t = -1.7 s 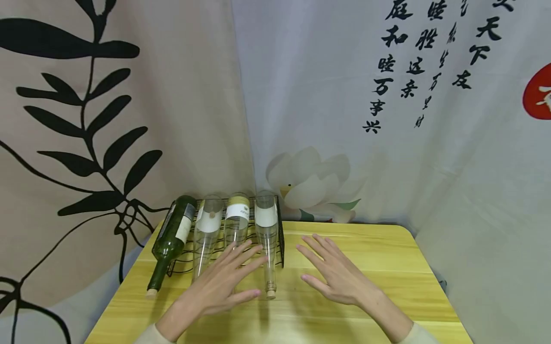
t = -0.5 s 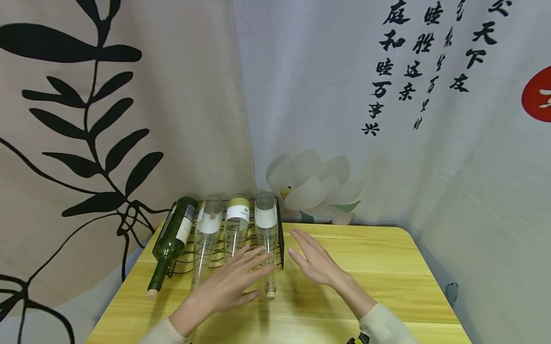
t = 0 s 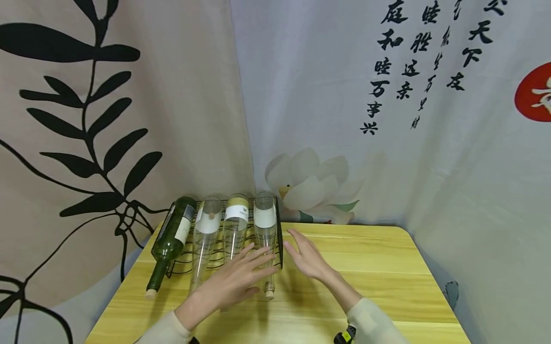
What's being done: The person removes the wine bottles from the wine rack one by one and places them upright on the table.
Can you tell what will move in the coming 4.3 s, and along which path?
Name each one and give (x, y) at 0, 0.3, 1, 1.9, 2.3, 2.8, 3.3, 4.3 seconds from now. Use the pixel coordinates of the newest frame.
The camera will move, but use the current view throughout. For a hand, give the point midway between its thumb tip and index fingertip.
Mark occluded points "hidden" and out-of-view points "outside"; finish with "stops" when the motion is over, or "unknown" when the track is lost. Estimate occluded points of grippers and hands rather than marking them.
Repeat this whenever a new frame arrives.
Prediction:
clear corked glass bottle with white label: (266, 234) (266, 234) (266, 234) (267, 234) (267, 233) (268, 234) (266, 227) (265, 219)
left hand: (263, 279) (263, 279) (267, 277) (267, 274) (267, 273) (267, 273) (270, 259) (261, 242)

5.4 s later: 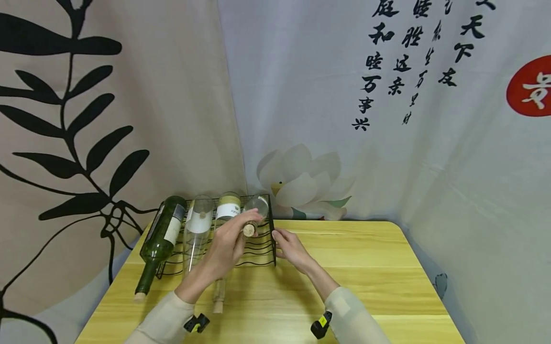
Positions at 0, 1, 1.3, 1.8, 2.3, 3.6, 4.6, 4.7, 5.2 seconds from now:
clear corked glass bottle with white label: (255, 211) (246, 213) (246, 222) (245, 237) (253, 265) (262, 301) stops
left hand: (247, 221) (241, 219) (237, 223) (234, 229) (248, 245) (264, 272) stops

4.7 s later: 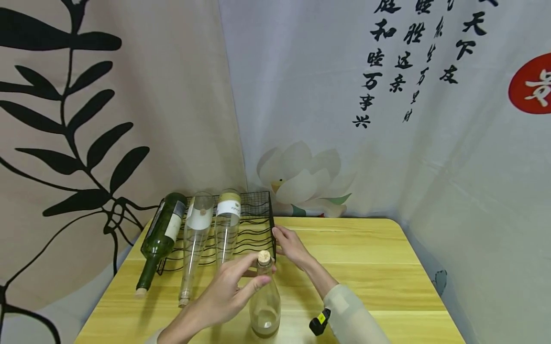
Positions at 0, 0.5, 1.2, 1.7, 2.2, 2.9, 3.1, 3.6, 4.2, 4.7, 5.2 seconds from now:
left hand: (267, 268) (267, 266) (262, 261) (252, 251) (234, 242) (194, 226) (180, 222) (159, 216) (135, 220) (133, 231) (138, 234)

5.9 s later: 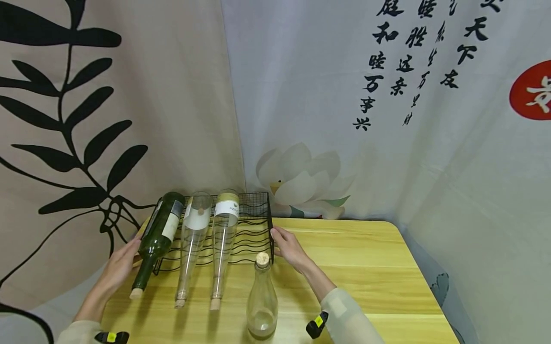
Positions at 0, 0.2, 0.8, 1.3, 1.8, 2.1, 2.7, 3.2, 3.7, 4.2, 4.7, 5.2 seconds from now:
right hand: (268, 227) (267, 227) (271, 227) (274, 225) (280, 226) (280, 231) (263, 261) (250, 276) (249, 273) (250, 276) (251, 274) (251, 271)

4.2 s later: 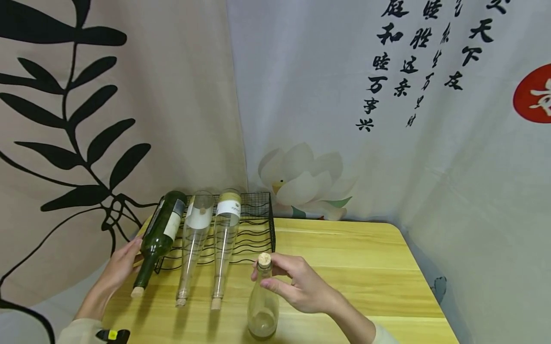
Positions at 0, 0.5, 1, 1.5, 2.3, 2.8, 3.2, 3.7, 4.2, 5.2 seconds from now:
clear corked glass bottle with white label: (263, 302) (263, 301) (263, 300) (273, 296) (296, 277) (305, 265) (312, 258) (320, 250) (330, 242) (355, 227)
right hand: (252, 276) (253, 274) (252, 271) (263, 266) (292, 243) (303, 230) (310, 222) (320, 213) (331, 206) (361, 188)

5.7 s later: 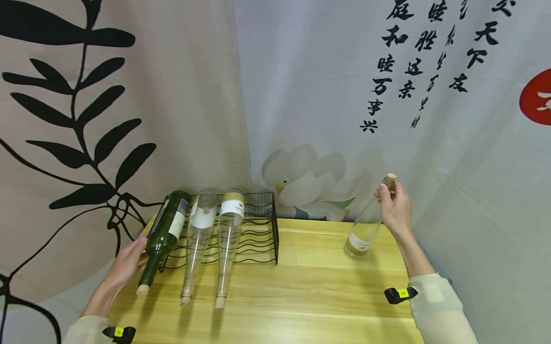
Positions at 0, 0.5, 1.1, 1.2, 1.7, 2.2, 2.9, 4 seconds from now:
clear corked glass bottle with white label: (368, 222) (377, 221) (382, 221) stops
right hand: (376, 184) (387, 183) (392, 184) (392, 184) (393, 186) (392, 187) (394, 186) (401, 189)

